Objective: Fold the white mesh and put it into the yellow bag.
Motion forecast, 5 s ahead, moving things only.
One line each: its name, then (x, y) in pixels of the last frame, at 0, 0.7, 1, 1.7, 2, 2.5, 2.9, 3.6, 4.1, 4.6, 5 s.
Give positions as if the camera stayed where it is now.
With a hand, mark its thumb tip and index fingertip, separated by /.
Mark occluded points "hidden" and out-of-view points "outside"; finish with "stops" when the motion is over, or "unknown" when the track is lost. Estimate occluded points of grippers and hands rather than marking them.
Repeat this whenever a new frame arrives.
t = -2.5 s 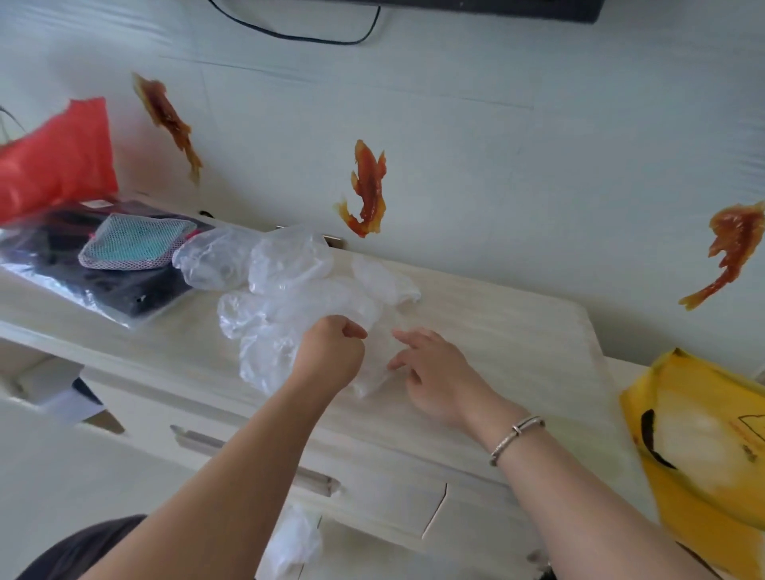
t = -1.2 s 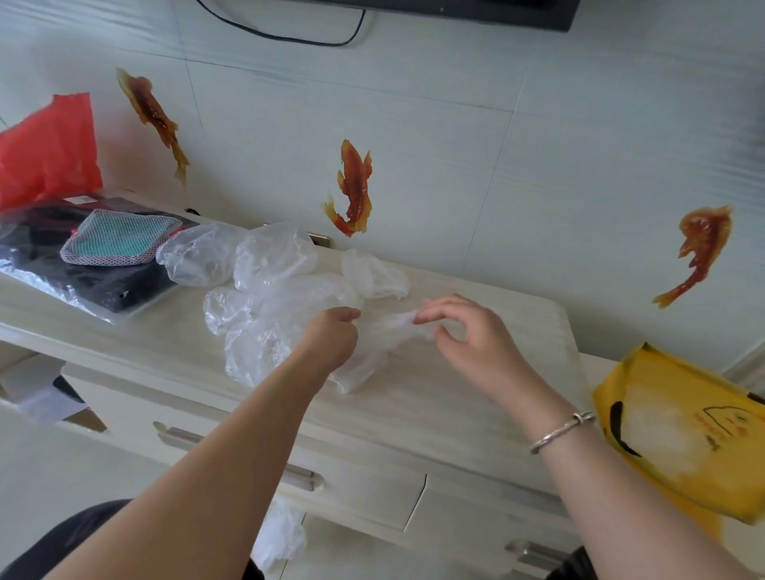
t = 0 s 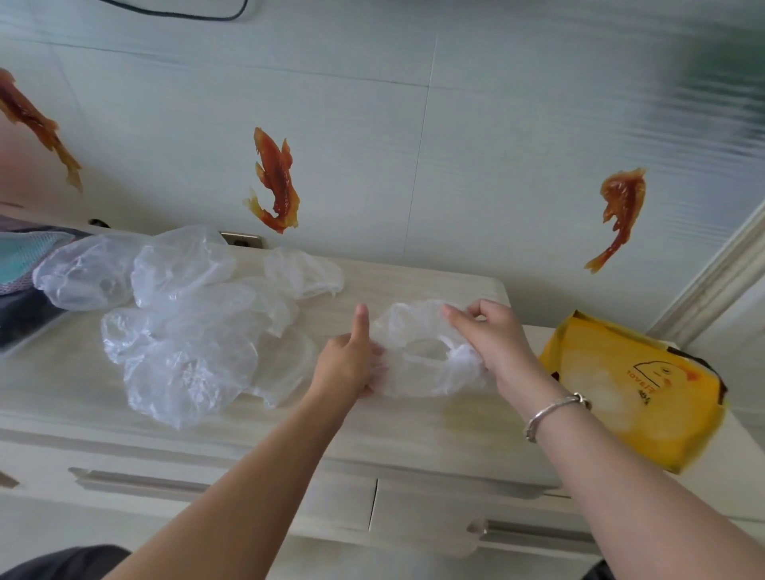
translucent white mesh cover: (426, 350) (438, 337) (463, 362) (438, 350) (436, 360) (436, 376) (437, 377) (431, 380) (429, 388) (431, 368) (425, 359)
left hand: (366, 304)/(383, 350) (389, 314)/(397, 335) (409, 310)/(407, 330) (372, 297)/(382, 322) (365, 315)/(374, 339) (378, 365)/(376, 382) (413, 350)/(421, 330) (438, 412)/(395, 344) (398, 411)/(416, 373) (387, 350)/(382, 368) (373, 346)/(372, 356)
right hand: (443, 306)/(466, 327) (478, 326)/(471, 325) (468, 308)/(463, 314) (482, 295)/(472, 318) (493, 296)/(467, 328) (460, 324)/(466, 312) (466, 328)/(453, 315) (452, 388)/(455, 341) (470, 421)/(448, 379) (468, 350)/(472, 385) (467, 345)/(484, 363)

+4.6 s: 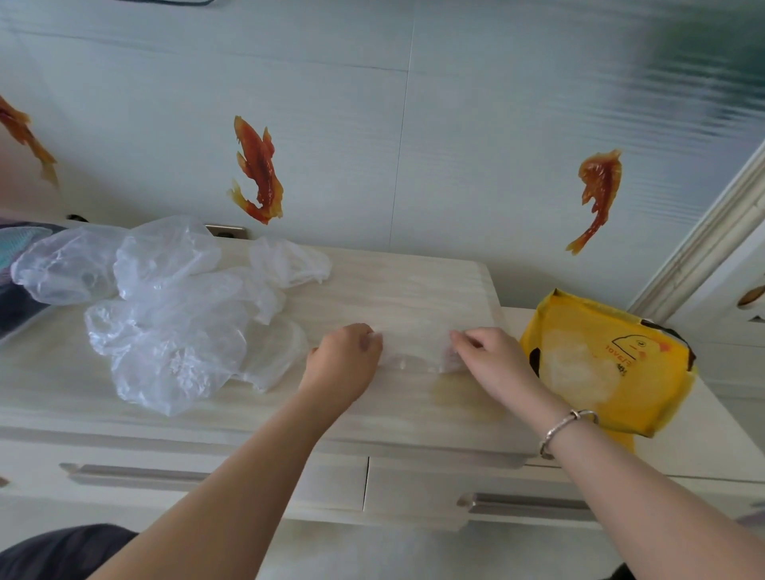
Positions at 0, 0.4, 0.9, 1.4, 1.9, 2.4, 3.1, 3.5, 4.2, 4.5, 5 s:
translucent white mesh cover: (417, 348) (412, 341) (421, 337) (406, 348) (402, 346) (402, 339) (433, 344) (434, 356) (425, 350) stops
left hand: (374, 333)/(370, 351) (361, 329)/(360, 339) (393, 338)/(404, 321) (394, 350)/(405, 318) (397, 356)/(398, 319) (357, 337)/(361, 309) (373, 386)/(393, 369) (420, 391)/(416, 376) (412, 367)/(398, 370) (411, 371)/(409, 355) (392, 367)/(422, 357)
right hand: (452, 329)/(458, 363) (453, 326)/(468, 342) (451, 317)/(446, 303) (411, 343)/(415, 308) (402, 355)/(409, 311) (434, 320)/(427, 298) (428, 392)/(416, 372) (441, 377)/(458, 395) (440, 358)/(462, 351) (440, 366)/(437, 357) (435, 392)/(427, 351)

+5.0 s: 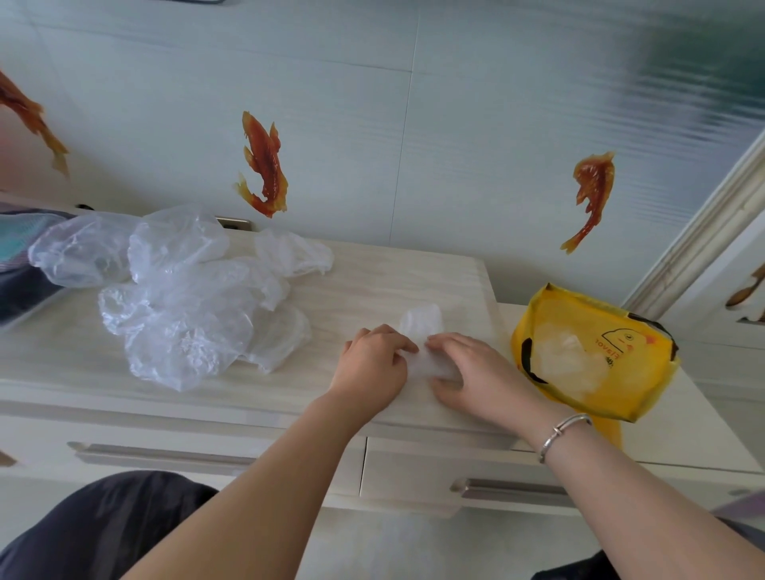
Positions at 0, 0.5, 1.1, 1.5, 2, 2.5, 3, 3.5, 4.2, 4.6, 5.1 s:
translucent white mesh cover: (423, 338) (430, 327) (419, 331) (419, 332) (411, 335) (408, 333) (414, 331) (412, 336) (536, 320) (573, 331) (574, 368)
left hand: (391, 352)/(420, 343) (412, 331)/(405, 354) (398, 328)/(395, 316) (407, 330)/(404, 316) (405, 333)/(404, 300) (403, 335)/(396, 301) (390, 325)/(384, 298) (386, 338)/(398, 327) (522, 312)/(498, 302) (549, 313)/(533, 292) (533, 344)/(527, 358)
right hand: (431, 376)/(424, 337) (441, 331)/(442, 342) (429, 315)/(438, 317) (436, 319)/(436, 315) (418, 336)/(408, 299) (410, 340)/(413, 303) (429, 307)/(432, 289) (426, 331)/(432, 327) (539, 322)/(552, 323) (568, 324)/(566, 305) (575, 362)/(553, 363)

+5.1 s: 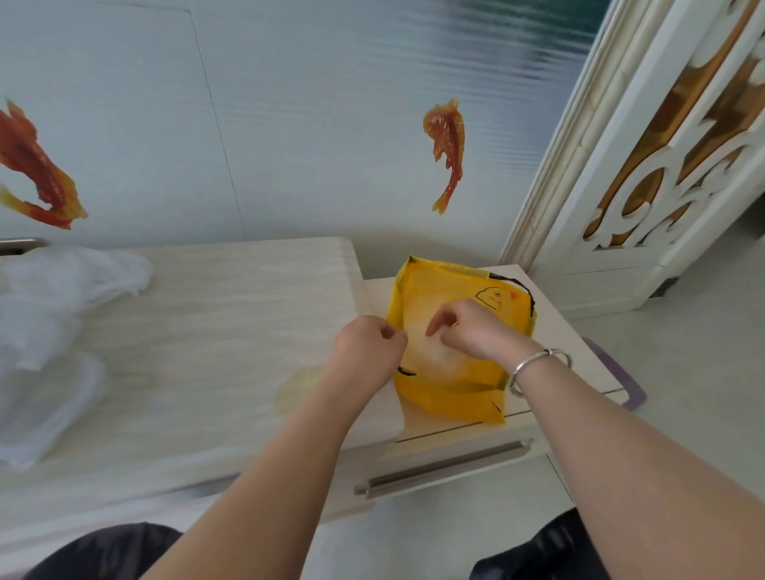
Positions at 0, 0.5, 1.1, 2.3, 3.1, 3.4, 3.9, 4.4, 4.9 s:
translucent white mesh cover: (50, 407) (50, 407) hidden (192, 339) (256, 305) (275, 299) (224, 266) (219, 284) (234, 277)
left hand: (395, 328)/(395, 345) (367, 317)/(376, 321) (89, 336)/(120, 327) (166, 310)/(167, 323) (216, 244)/(240, 262) (244, 264)/(255, 281) (202, 250)/(210, 253) (193, 258)/(195, 259) (146, 245)/(150, 250)
right hand: (448, 334)/(426, 340) (447, 318)/(430, 310) (179, 329)/(165, 334) (228, 267)/(231, 287) (265, 280)/(261, 283) (270, 286)/(251, 286) (242, 254)/(275, 260) (240, 260)/(237, 275) (252, 244)/(268, 247)

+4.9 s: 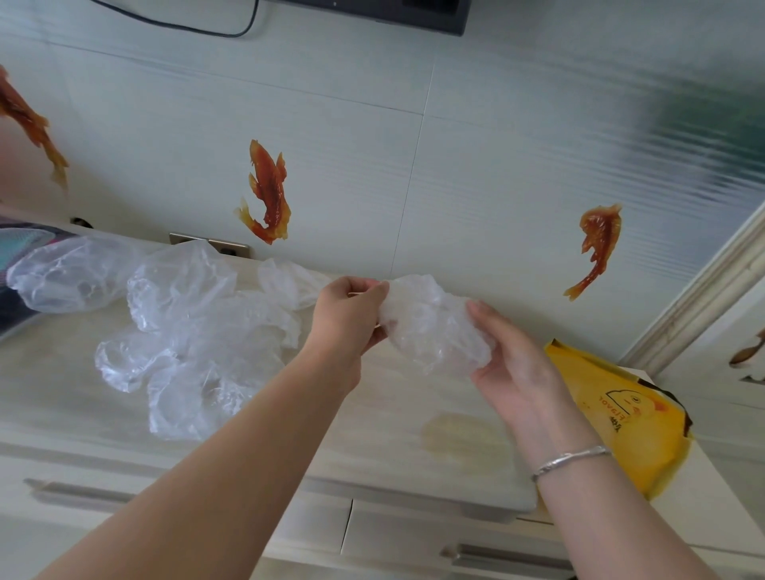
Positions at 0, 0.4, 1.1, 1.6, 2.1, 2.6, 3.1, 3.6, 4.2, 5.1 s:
translucent white mesh cover: (434, 324) (410, 340) (451, 377) (420, 352) (449, 338) (426, 364) (431, 331) (413, 374) (406, 389) (411, 386)
left hand: (382, 285)/(381, 288) (364, 271)/(371, 276) (425, 275)/(417, 317) (404, 277)/(385, 291) (396, 295)/(367, 313) (418, 304)/(409, 320) (370, 296)/(376, 325) (401, 292)/(397, 325) (397, 348)/(391, 353) (415, 437)/(389, 356)
right hand: (462, 304)/(452, 304) (450, 316)/(446, 321) (478, 296)/(455, 297) (431, 326)/(418, 333) (487, 301)/(472, 309) (481, 282)/(437, 326) (467, 306)/(458, 313) (437, 321)/(435, 318) (452, 348)/(451, 348) (420, 411)/(422, 360)

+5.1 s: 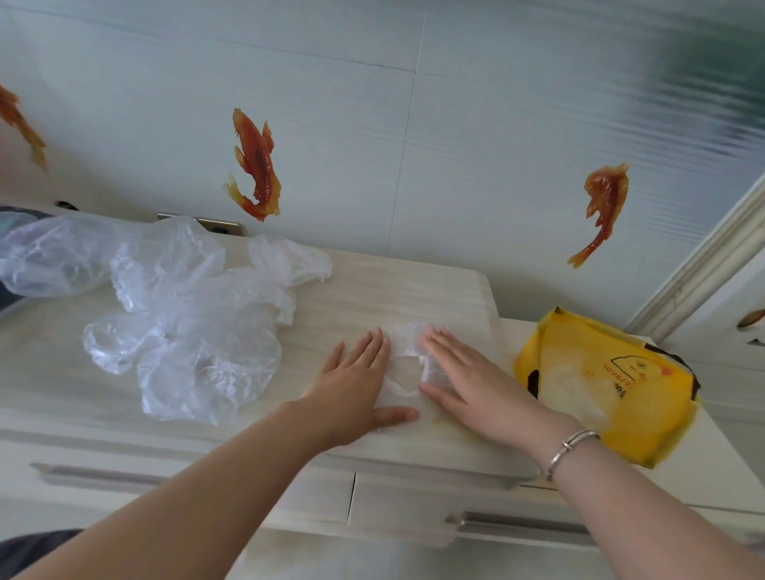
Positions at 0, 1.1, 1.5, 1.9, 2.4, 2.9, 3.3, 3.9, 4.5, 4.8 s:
translucent white mesh cover: (410, 359) (393, 366) (394, 354) (393, 361) (398, 361) (388, 368) (398, 359) (411, 373) (413, 367) (408, 365)
left hand: (415, 409)/(386, 330) (374, 402)/(374, 363) (345, 347)/(342, 379) (336, 351)/(333, 341) (371, 368)/(386, 358) (378, 383)/(385, 337) (359, 366)/(363, 338) (356, 406)/(373, 370) (392, 388)/(392, 396) (391, 392)/(388, 381)
right hand: (420, 383)/(421, 332) (434, 385)/(414, 360) (419, 366)/(429, 368) (425, 334)/(444, 356) (423, 330)/(422, 323) (400, 362)/(392, 320) (437, 349)/(417, 319) (427, 426)/(408, 402) (431, 380)/(448, 360) (432, 381)/(430, 369)

